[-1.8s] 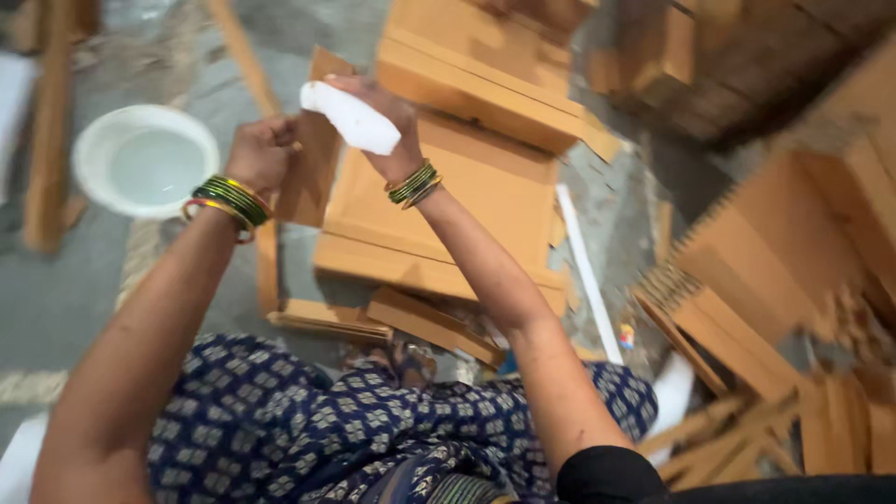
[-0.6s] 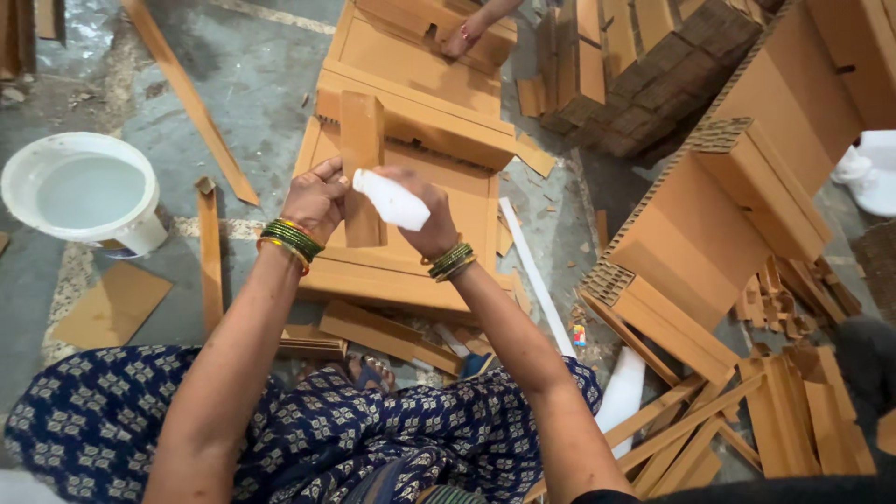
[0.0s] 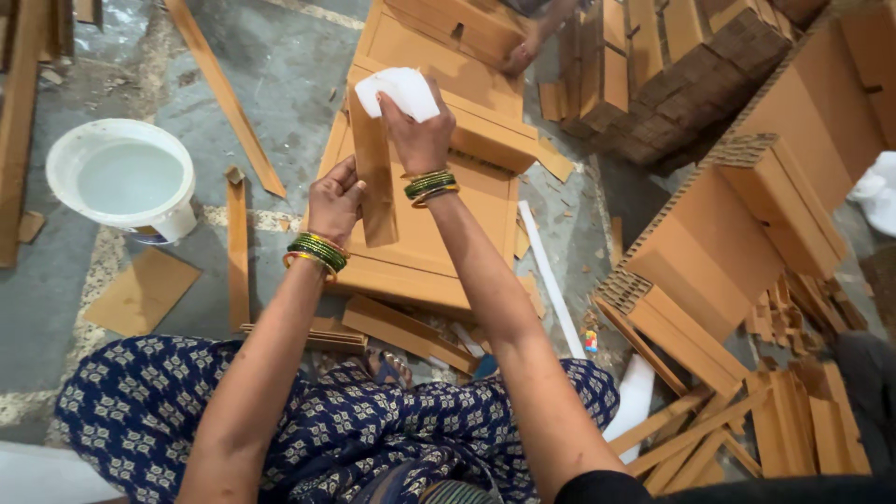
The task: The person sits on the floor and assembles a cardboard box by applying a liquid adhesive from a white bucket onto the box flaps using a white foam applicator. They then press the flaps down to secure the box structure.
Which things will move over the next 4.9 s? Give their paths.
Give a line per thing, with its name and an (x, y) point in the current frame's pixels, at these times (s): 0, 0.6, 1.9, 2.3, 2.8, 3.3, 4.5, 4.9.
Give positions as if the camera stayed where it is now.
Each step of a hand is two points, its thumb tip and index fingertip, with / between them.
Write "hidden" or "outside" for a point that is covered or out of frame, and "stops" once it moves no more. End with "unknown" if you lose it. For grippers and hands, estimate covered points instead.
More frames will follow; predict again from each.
white foam applicator: (398, 92) (387, 130) (457, 220) (462, 215) (428, 239) (467, 218) (435, 280) (445, 249)
folded cardboard angle strip: (372, 167) (332, 155) (425, 198) (430, 205) (416, 208) (421, 208) (393, 209) (388, 202)
left hand: (364, 186)/(364, 154) (323, 179)/(324, 146) (402, 201)/(419, 185) (395, 209)/(428, 201) (364, 211)/(422, 211) (392, 207)/(429, 210) (358, 208)/(405, 202) (370, 199)/(396, 190)
right hand: (377, 96)/(404, 76) (367, 142)/(378, 120) (441, 223)/(459, 207) (444, 217)/(460, 201) (416, 238)/(429, 220) (443, 231)/(456, 212) (419, 283)/(428, 261) (426, 255)/(436, 235)

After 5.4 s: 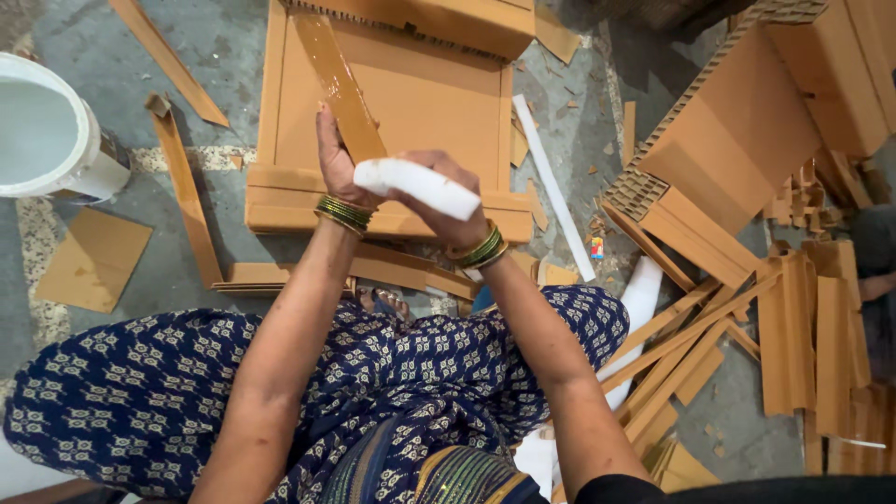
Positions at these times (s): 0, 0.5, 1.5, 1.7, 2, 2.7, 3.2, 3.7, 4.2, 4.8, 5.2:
white foam applicator: (416, 185) (430, 194) (485, 59) (439, 124) (415, 220) (409, 164) (305, 102) (228, 187) (164, 255) stops
folded cardboard angle strip: (342, 95) (375, 120) (411, 144) (395, 136) (358, 114) (315, 99) outside outside (260, 84) (342, 97) (323, 150)
left hand: (321, 108)/(349, 103) (342, 114)/(390, 103) (387, 135)/(427, 126) (369, 128)/(405, 128) (326, 109)/(369, 93) (268, 95)/(325, 71) outside outside (183, 55)/(263, 48) (323, 77)/(321, 98) (256, 146)/(251, 149)
right hand: (394, 193)/(403, 168) (411, 184)/(413, 154) (459, 58)/(478, 31) (424, 124)/(426, 101) (402, 218)/(393, 188) (382, 176)/(387, 146) (297, 113)/(288, 111) (135, 258)/(136, 258) (347, 68)/(319, 91) (408, 59)/(402, 64) (382, 134)/(383, 135)

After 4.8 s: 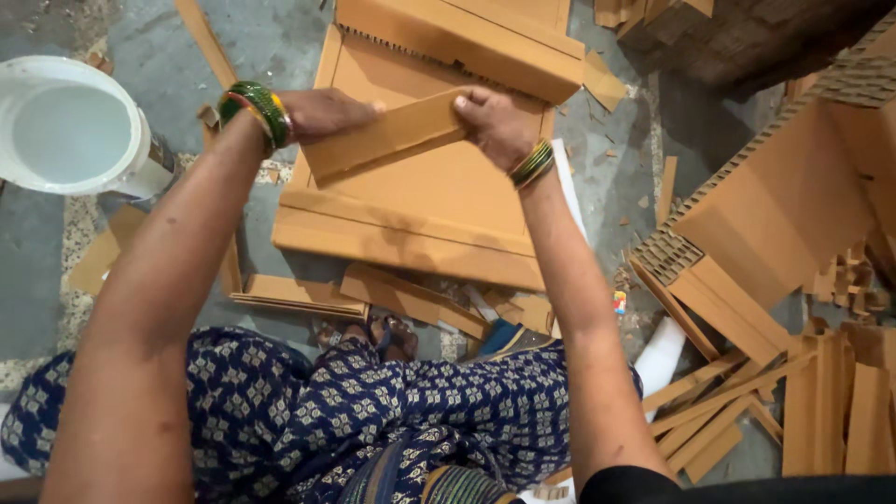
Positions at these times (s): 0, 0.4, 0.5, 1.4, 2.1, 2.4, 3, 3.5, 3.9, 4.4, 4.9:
folded cardboard angle strip: (388, 136) (359, 174) (360, 181) (348, 204) (347, 205) (348, 202) (349, 207) (350, 208) (349, 212) (350, 206) (351, 204)
left hand: (373, 117)/(366, 132) (294, 162)/(289, 163) (296, 165)/(294, 169) (292, 181)/(291, 183) (296, 188)/(295, 192) (299, 222)/(297, 194) (299, 191)/(306, 192) (300, 191)/(304, 192) (296, 196)/(303, 198) (301, 232)/(308, 199) (326, 196)/(314, 198)
right hand: (458, 106)/(451, 110) (419, 167)/(420, 167) (417, 179)/(415, 176) (401, 206)/(389, 203) (397, 212)/(382, 206) (385, 221)/(377, 203) (389, 201)/(384, 203) (391, 204)/(387, 207) (392, 210)/(389, 215) (389, 243)/(376, 202) (383, 213)/(378, 208)

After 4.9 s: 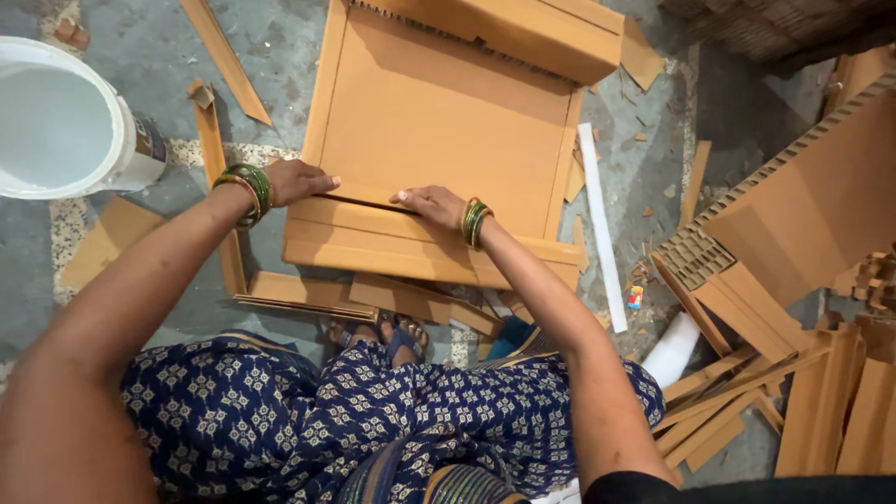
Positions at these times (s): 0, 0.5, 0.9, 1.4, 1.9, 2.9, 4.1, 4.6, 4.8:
folded cardboard angle strip: (364, 196) (378, 154) (421, 118) (425, 120) (414, 126) (395, 122) (360, 176) (359, 203) (360, 207)
left hand: (337, 188)/(325, 188) (353, 157)/(348, 157) (389, 149)/(381, 140) (394, 147)/(374, 129) (380, 157)/(369, 137) (363, 131)/(346, 98) (304, 167)/(307, 158) (298, 188)/(313, 190) (309, 192)/(320, 198)
right hand: (398, 209)/(392, 201) (430, 140)/(434, 125) (427, 138)/(436, 119) (421, 135)/(436, 123) (438, 137)/(457, 120) (434, 144)/(451, 129) (415, 191)/(411, 180) (417, 208)/(413, 203) (416, 206)/(417, 217)

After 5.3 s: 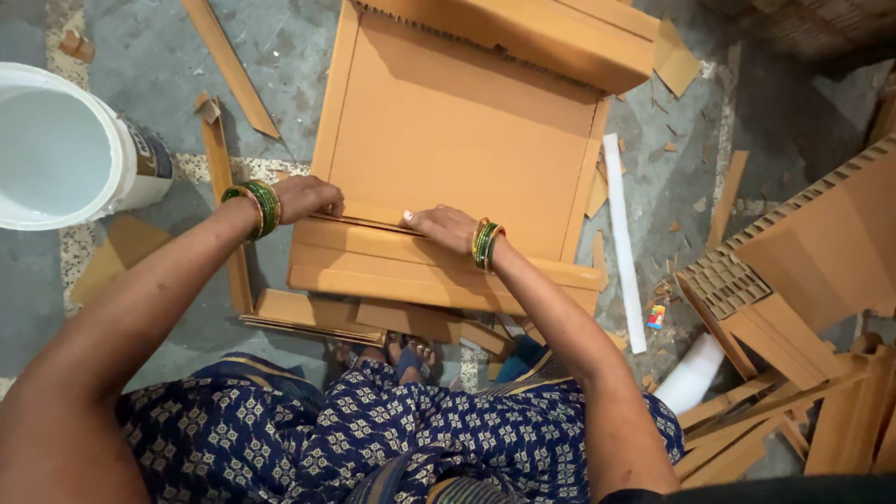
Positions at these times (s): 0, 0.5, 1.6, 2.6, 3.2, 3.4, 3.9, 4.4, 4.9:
left hand: (335, 198)/(332, 215) (366, 193)/(346, 221) (372, 198)/(349, 218) (386, 183)/(361, 205) (388, 196)/(363, 214) (376, 211)/(354, 206) (378, 233)/(348, 221) (378, 227)/(353, 214) (371, 198)/(343, 211)
right hand: (408, 213)/(420, 232) (403, 213)/(423, 242) (387, 223)/(403, 235) (405, 190)/(400, 214) (416, 190)/(405, 211) (413, 184)/(403, 213) (387, 208)/(402, 233) (384, 201)/(409, 230) (398, 204)/(411, 222)

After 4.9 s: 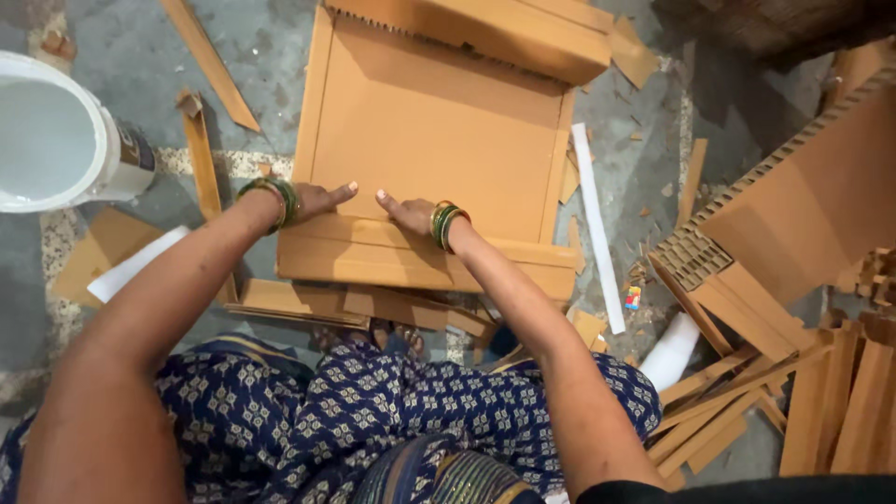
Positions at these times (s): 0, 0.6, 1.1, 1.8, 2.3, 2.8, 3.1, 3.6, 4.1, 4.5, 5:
folded cardboard angle strip: (360, 211) (346, 205) (363, 199) (369, 210) (369, 205) (362, 214) (355, 205) (358, 201) (358, 196) (363, 199) (379, 208)
left hand: (355, 192)/(328, 207) (328, 180)/(303, 202) (352, 169)/(320, 185) (379, 198)/(343, 216) (375, 190)/(346, 207) (353, 185)/(336, 199) (343, 177)/(325, 187) (320, 162)/(299, 193) (318, 161)/(301, 193) (293, 134)/(296, 167) (363, 188)/(333, 205)
right hand: (381, 196)/(396, 216) (340, 186)/(365, 214) (408, 160)/(408, 184) (383, 195)/(405, 222) (384, 189)/(401, 216) (382, 188)/(395, 219) (382, 186)/(401, 220) (386, 181)/(408, 213) (385, 188)/(402, 207) (369, 187)/(388, 208) (435, 191)/(431, 206)

